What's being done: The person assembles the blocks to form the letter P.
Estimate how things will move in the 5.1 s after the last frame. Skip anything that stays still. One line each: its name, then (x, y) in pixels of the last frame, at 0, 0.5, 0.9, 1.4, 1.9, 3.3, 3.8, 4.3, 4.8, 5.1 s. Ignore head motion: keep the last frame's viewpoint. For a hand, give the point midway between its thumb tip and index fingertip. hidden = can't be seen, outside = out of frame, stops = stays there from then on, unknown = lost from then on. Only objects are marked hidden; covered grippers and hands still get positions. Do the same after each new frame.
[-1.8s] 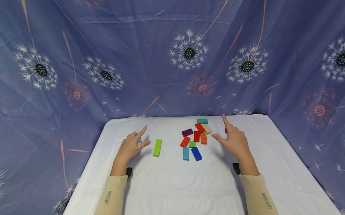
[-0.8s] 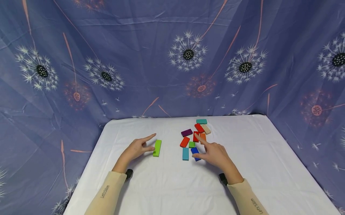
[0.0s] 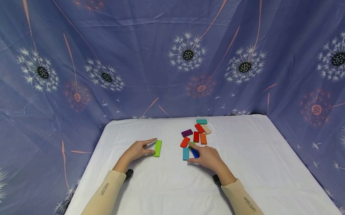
long lime green block: (157, 149) (157, 149) (158, 148) (159, 149) (163, 148) (170, 148) stops
light blue block: (186, 154) (186, 154) (186, 154) (186, 155) (180, 157) (171, 163) stops
left hand: (156, 147) (156, 148) (157, 148) (158, 149) (162, 148) (169, 149) stops
right hand: (188, 154) (188, 157) (188, 157) (188, 158) (182, 160) (173, 165) (173, 166) (173, 165) (175, 160) (184, 147)

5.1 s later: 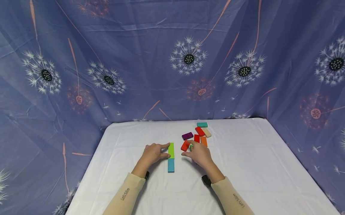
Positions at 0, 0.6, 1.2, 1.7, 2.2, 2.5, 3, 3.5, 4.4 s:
red block: (185, 146) (185, 145) (185, 145) (185, 143) (179, 154) (174, 167) (171, 178) stops
right hand: (184, 150) (187, 147) (188, 148) (188, 146) (182, 157) (177, 170) (173, 182) stops

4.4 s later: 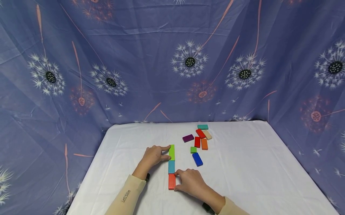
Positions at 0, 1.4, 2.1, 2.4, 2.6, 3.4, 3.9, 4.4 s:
dark blue block: (197, 159) (197, 159) (198, 160) (198, 160) (196, 156) (179, 136) (174, 137) (173, 139)
right hand: (174, 185) (199, 161) (200, 161) (200, 162) (198, 156) (181, 138) (175, 139) (174, 141)

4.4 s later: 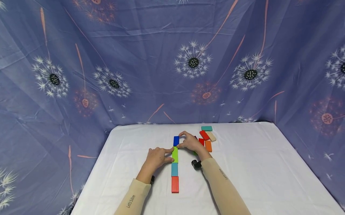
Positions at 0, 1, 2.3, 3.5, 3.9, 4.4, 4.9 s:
beige wooden block: (211, 136) (211, 136) (211, 136) (214, 136) (211, 129) (188, 127) (178, 126)
right hand: (178, 143) (201, 131) (214, 137) (216, 136) (213, 129) (190, 128) (180, 127)

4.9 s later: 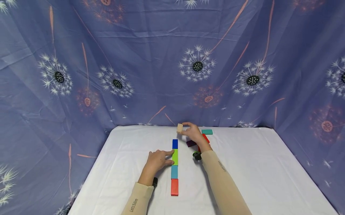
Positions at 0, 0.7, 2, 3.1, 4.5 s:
beige wooden block: (180, 128) (176, 134) stops
right hand: (181, 129) (176, 135) (178, 132) (197, 141) (197, 144)

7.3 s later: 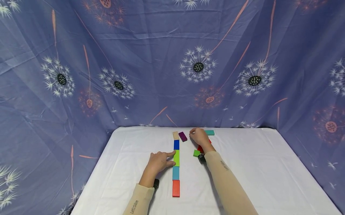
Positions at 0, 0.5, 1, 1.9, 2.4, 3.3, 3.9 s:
right hand: (190, 135) (186, 140) (185, 141) (188, 135) (188, 134) (209, 130) (214, 132)

